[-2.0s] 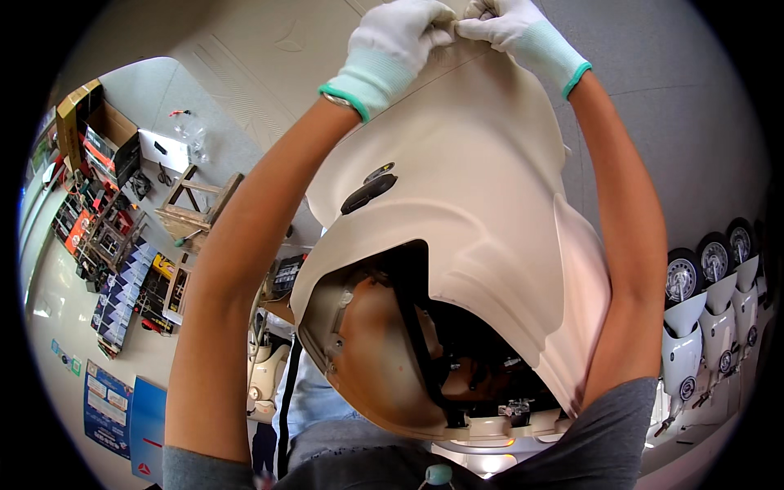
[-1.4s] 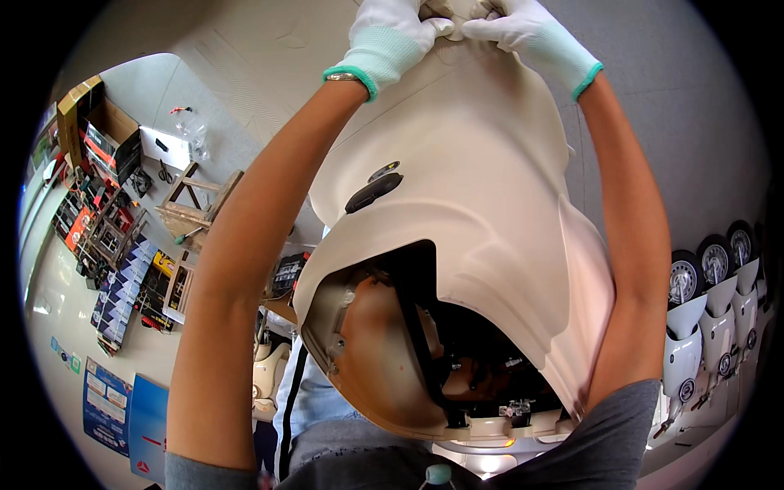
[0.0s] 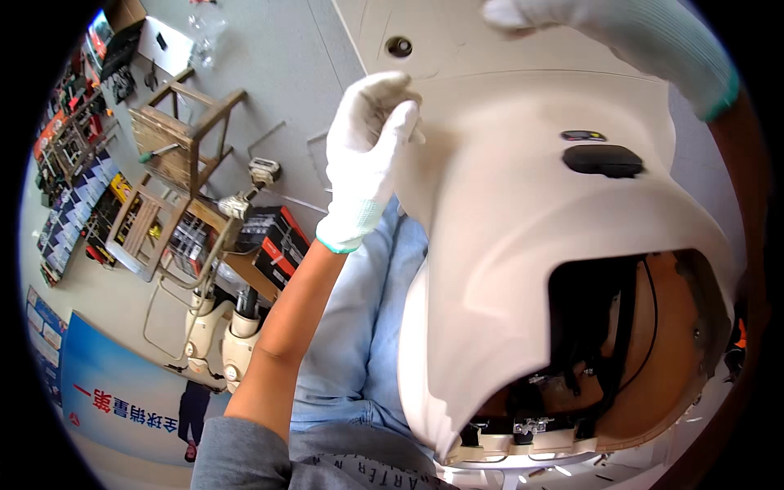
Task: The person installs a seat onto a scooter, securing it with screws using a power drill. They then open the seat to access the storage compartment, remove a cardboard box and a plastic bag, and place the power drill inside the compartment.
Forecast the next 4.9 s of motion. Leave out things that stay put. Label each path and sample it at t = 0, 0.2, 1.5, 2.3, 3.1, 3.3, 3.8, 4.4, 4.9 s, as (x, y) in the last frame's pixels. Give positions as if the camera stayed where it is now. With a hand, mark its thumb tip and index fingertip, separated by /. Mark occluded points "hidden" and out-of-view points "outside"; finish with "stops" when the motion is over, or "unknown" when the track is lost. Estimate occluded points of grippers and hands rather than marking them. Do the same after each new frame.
left hand: (413, 108)/(404, 79) (425, 96)/(391, 57) (412, 70)/(398, 33) (400, 67)/(397, 41) (403, 55)/(387, 38) (414, 50)/(373, 37) (403, 35)/(368, 28) (401, 52)/(389, 46) (267, 265)/(271, 256)
right hand: (518, 34)/outside (420, 61)/(404, 48) (427, 49)/(433, 60) (433, 49)/(459, 62) (424, 53)/(455, 54) (426, 53)/(453, 55) (428, 39)/(464, 39) (459, 28)/(485, 17) (418, 86)/(448, 78)

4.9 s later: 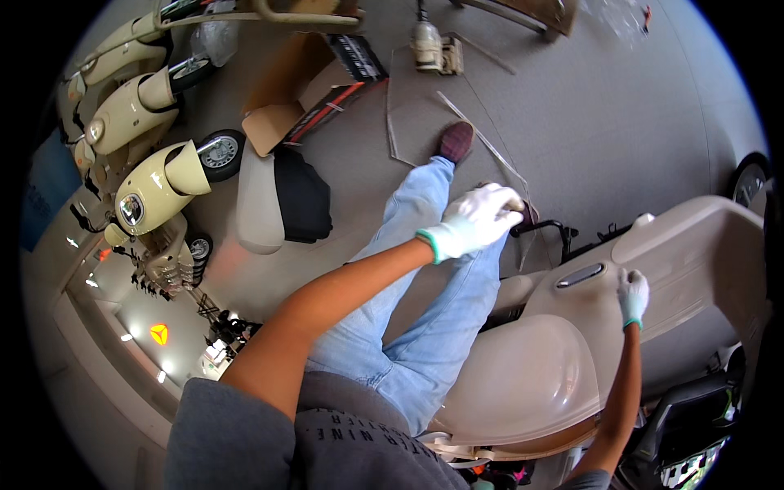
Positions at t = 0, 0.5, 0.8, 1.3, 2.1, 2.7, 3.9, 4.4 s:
beige scooter seat with black storage bucket: (267, 198) (267, 198) (267, 198) (267, 198) (215, 233) (199, 401) outside outside
left hand: (514, 217)/(511, 208) (284, 239)/(285, 250) (259, 266)/(261, 270) (247, 229)/(260, 232) (204, 266)/(216, 257) (105, 305)/(109, 271) outside outside
right hand: (622, 268)/(625, 279) (527, 290)/(525, 298) (462, 291)/(469, 287) (289, 178)/(309, 181) (227, 231)/(246, 234) (311, 422)/(293, 399) (387, 471)/(401, 460) (430, 468)/(450, 466)

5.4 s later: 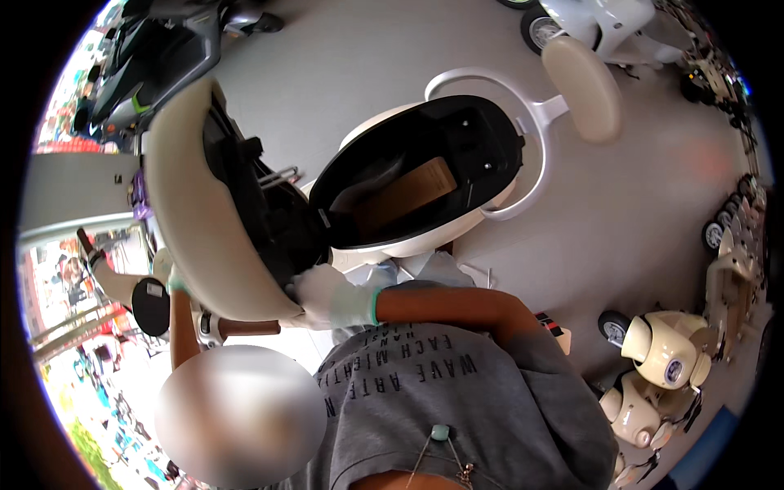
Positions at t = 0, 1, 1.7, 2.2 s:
beige scooter seat with black storage bucket: (220, 208) (233, 223) (218, 254) (227, 274)
left hand: (216, 234)/(218, 232) (237, 314)/(156, 325) (194, 348)/(176, 338) (193, 363)/(186, 345)
right hand: (288, 326)/(309, 310) (483, 137)/(476, 118) (465, 124)/(464, 124) (463, 123)/(465, 124)

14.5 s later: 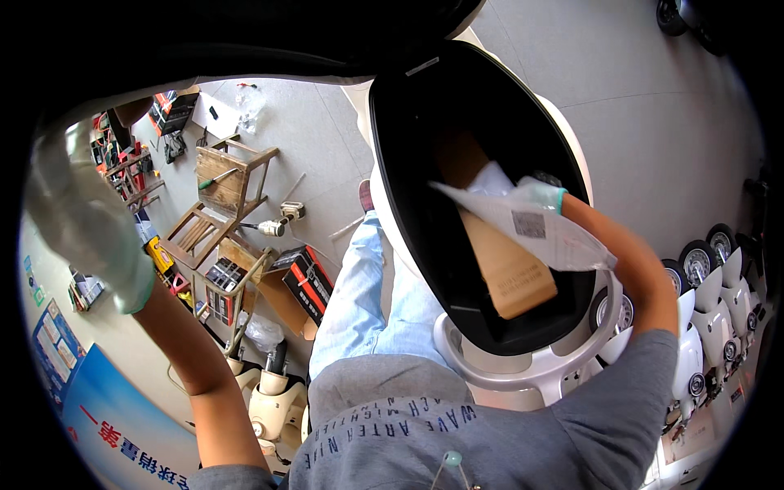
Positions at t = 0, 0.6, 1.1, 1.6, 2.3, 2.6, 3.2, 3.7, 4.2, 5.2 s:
clear plastic bag with printed papers: (521, 223) (502, 236) (503, 235) (496, 237) (446, 183) stops
right hand: (496, 205)/(501, 206) (494, 214)/(497, 226) (489, 207)/(492, 214) (485, 185)/(483, 170) (430, 126)/(432, 130) (431, 126)/(435, 128) (432, 121)/(437, 118) (431, 117)/(433, 114) (428, 118)/(432, 111) (475, 104)/(483, 106)

